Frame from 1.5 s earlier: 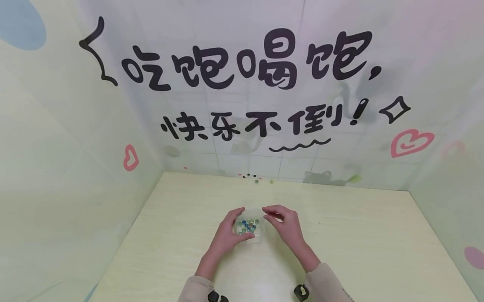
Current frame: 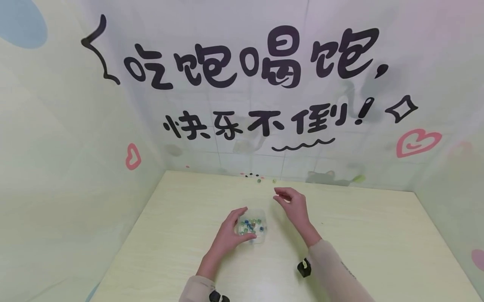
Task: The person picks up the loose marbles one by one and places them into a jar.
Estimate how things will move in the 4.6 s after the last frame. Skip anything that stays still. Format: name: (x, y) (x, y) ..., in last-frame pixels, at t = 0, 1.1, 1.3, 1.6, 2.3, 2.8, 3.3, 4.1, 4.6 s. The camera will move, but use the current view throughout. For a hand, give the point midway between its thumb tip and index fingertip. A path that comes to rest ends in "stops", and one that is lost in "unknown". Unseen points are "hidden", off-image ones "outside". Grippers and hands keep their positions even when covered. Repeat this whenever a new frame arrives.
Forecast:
yellow-green glass marble: (275, 180) (275, 180) (275, 180) (275, 180) (272, 181) (272, 181) (266, 180) (261, 195) hidden
right hand: (267, 193) (264, 180) (265, 180) (265, 179) (267, 183) (265, 182) (260, 180) (253, 196) (251, 204)

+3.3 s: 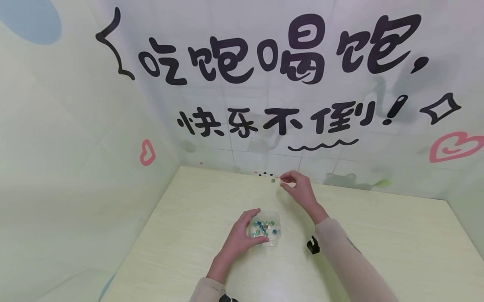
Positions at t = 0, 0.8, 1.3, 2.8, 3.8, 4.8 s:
yellow-green glass marble: (281, 181) (275, 198) hidden hidden hidden hidden
right hand: (274, 181) (267, 198) (264, 206) (271, 190) (267, 180) (267, 186)

